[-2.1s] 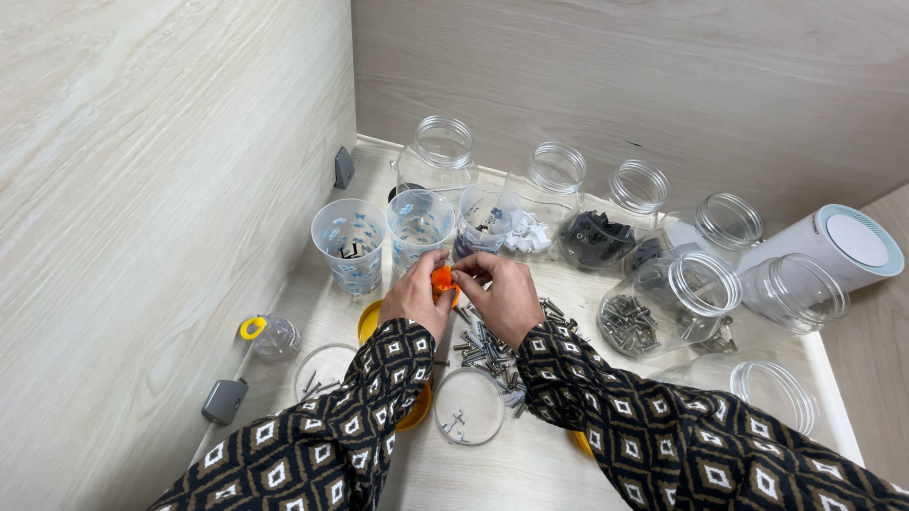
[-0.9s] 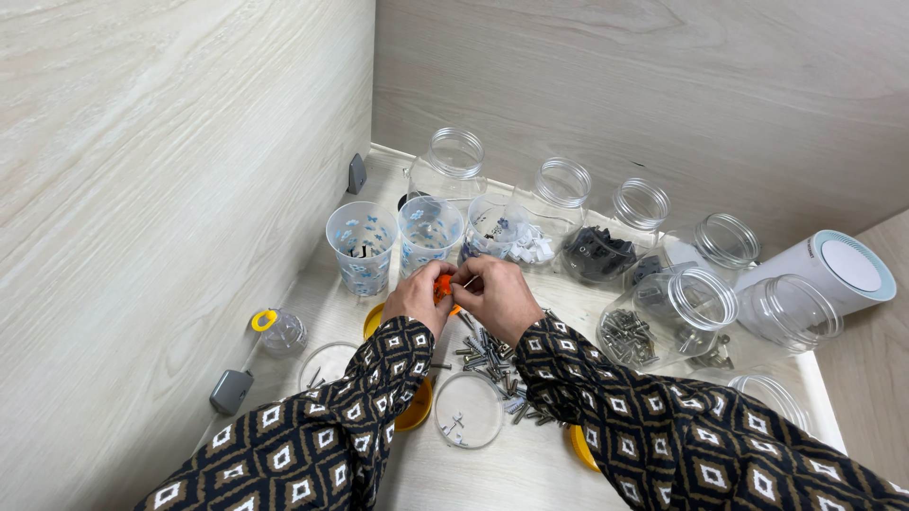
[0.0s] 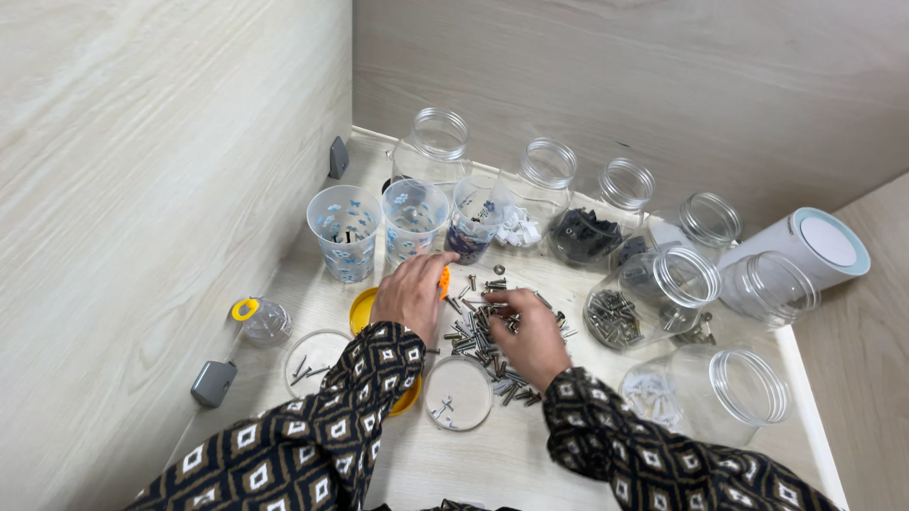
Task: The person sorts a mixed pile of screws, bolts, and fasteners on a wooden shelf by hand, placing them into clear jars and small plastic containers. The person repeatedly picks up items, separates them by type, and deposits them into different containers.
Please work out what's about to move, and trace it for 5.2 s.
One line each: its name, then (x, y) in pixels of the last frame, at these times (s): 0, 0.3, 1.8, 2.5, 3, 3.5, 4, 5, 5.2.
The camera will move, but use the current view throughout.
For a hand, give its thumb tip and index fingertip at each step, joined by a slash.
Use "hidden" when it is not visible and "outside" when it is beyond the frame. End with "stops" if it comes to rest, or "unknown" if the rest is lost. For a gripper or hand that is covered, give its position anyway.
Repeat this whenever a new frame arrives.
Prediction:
small metal nut: (498, 268) (499, 269) (700, 256) hidden hidden hidden hidden hidden hidden
left hand: (438, 286)/(452, 249) (483, 301)/(482, 272) (496, 358)/(473, 299) (476, 293)/(477, 288) (535, 295)/(533, 285) (535, 310)/(523, 273) (486, 315)/(493, 294) (470, 311)/(479, 294) (468, 318)/(480, 292)
right hand: (493, 321)/(488, 300) (502, 273)/(506, 260) (709, 260)/(698, 255) (648, 276)/(642, 268) (573, 292)/(573, 272) (637, 268)/(629, 258) (687, 281)/(681, 272) (680, 272)/(673, 260) (678, 271)/(673, 259)

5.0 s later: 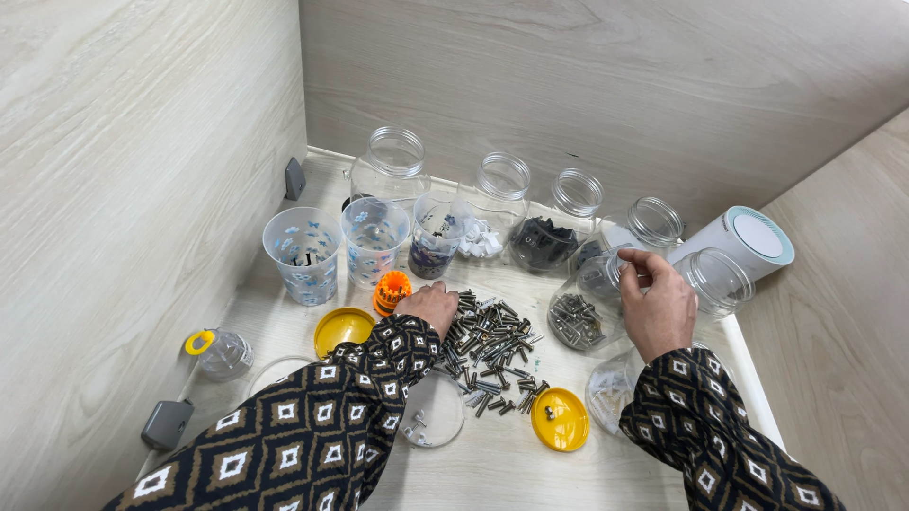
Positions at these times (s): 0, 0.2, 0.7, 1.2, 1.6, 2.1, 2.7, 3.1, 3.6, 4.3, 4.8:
white plastic wall plug: hidden hidden hidden (503, 312) (525, 370) (730, 369) hidden hidden hidden hidden hidden
small metal screw: hidden hidden hidden hidden hidden hidden hidden hidden (530, 385) (645, 289) (628, 283)
left hand: (436, 321)/(444, 304) (434, 328)/(445, 301) (504, 303)/(494, 297) (512, 324)/(509, 327) (519, 369)/(517, 375) (480, 372)/(478, 358) (494, 421)/(489, 397) (500, 405)/(492, 386) (526, 397)/(519, 390) (506, 420)/(508, 396) (508, 417)/(512, 393)
right hand: (630, 270)/(623, 259) (628, 269)/(623, 259) (552, 290)/(559, 258) (510, 349)/(513, 320) (532, 393)/(535, 370) (714, 369)/(725, 355) (554, 421)/(547, 402) (525, 465)/(516, 432) (541, 397)/(540, 387) (641, 305)/(637, 289) (637, 290)/(626, 281)

